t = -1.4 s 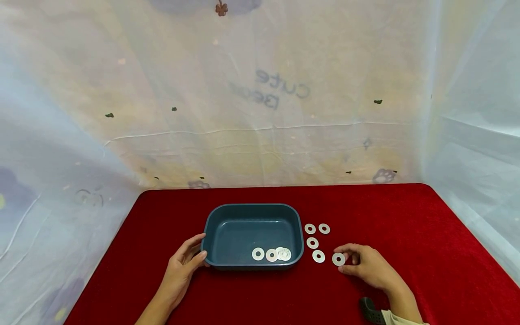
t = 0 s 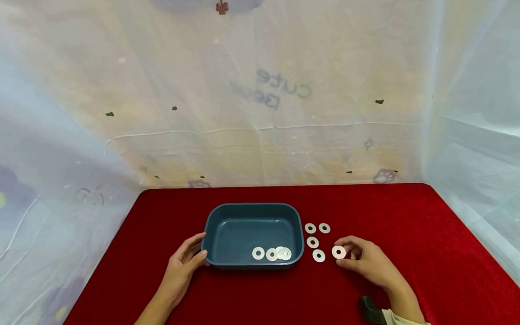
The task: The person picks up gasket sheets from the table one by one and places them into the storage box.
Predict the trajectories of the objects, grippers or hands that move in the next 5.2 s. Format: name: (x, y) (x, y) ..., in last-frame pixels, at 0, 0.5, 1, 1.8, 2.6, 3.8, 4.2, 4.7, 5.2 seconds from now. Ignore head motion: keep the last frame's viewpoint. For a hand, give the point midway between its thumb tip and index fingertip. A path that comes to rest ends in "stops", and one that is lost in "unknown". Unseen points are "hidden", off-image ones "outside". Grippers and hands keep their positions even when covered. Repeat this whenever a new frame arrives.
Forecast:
silver metal washer: (339, 252) (340, 248) (341, 243) (341, 240) (332, 242) (311, 242) (303, 239) (295, 241) (287, 243)
right hand: (333, 255) (335, 252) (335, 248) (335, 243) (327, 245) (307, 246) (297, 243) (291, 237) (307, 243)

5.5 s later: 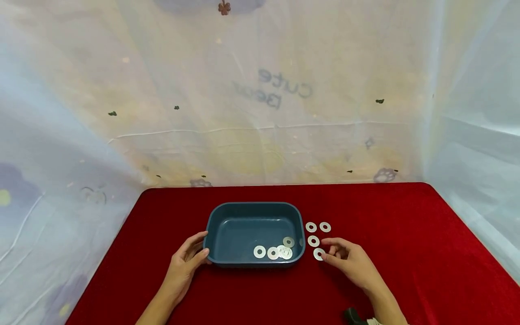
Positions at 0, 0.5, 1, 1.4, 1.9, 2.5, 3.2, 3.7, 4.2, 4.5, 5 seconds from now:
silver metal washer: (319, 255) (319, 254) (320, 256) (319, 256) (319, 258) (319, 259) (321, 261) (319, 260) (328, 236) (325, 232) (320, 232)
left hand: (203, 242) (203, 242) (203, 242) (203, 242) (203, 242) (203, 242) (203, 241) (204, 242) (214, 247) stops
right hand: (318, 251) (318, 257) (319, 257) (318, 259) (319, 261) (315, 262) (318, 265) (315, 263) (323, 240) (320, 236) (314, 236)

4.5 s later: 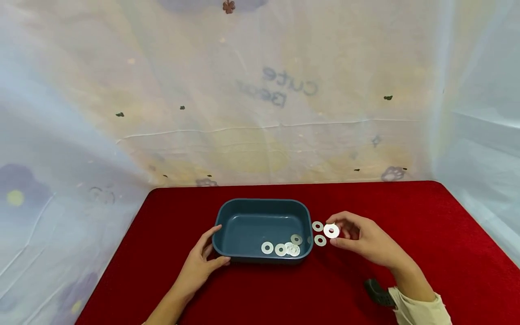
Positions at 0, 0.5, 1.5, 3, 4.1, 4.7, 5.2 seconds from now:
silver metal washer: (331, 231) (327, 230) (316, 229) (310, 233) (292, 236) stops
right hand: (327, 235) (321, 235) (310, 232) (304, 236) (324, 226) (325, 230) (327, 232)

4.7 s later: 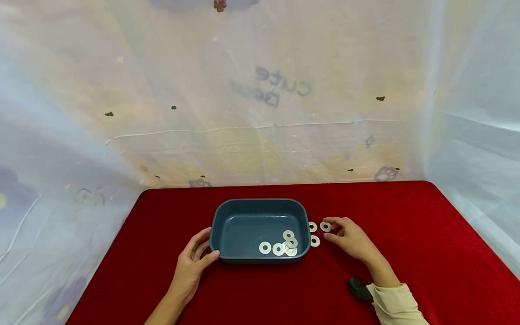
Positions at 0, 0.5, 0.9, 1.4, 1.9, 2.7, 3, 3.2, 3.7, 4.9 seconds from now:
silver metal washer: (326, 227) (326, 227) (327, 231) (330, 233) (330, 233) stops
right hand: (322, 229) (323, 231) (324, 234) (325, 234) (325, 237) (328, 237) stops

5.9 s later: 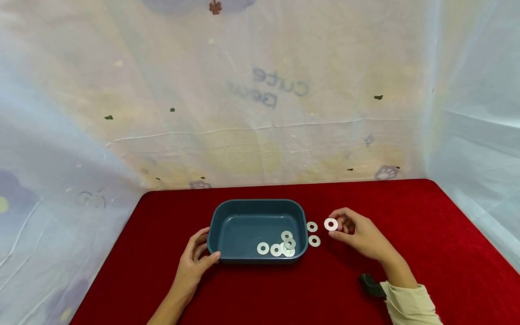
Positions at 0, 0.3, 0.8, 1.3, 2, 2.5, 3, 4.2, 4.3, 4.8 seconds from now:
silver metal washer: (331, 224) (332, 221) (331, 221) (320, 225) (302, 233) (289, 239) stops
right hand: (327, 229) (328, 225) (327, 225) (316, 229) (301, 233) (302, 233) (309, 233) (314, 246) stops

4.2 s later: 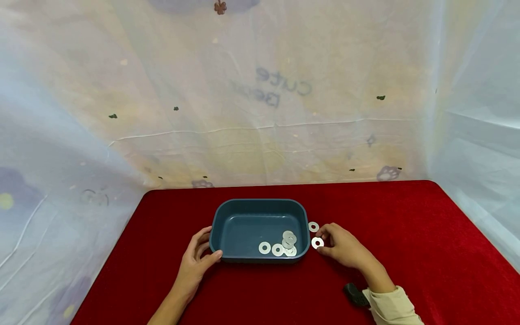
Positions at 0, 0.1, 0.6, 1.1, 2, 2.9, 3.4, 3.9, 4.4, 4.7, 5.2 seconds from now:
silver metal washer: (318, 243) (318, 243) (319, 244) (320, 245) (323, 234) (326, 227) (317, 226) (304, 227) (291, 224) (285, 227) (282, 230)
right hand: (316, 245) (317, 246) (316, 247) (317, 249) (319, 238) (322, 230) (313, 230) (299, 230) (284, 228) (279, 230) (276, 230)

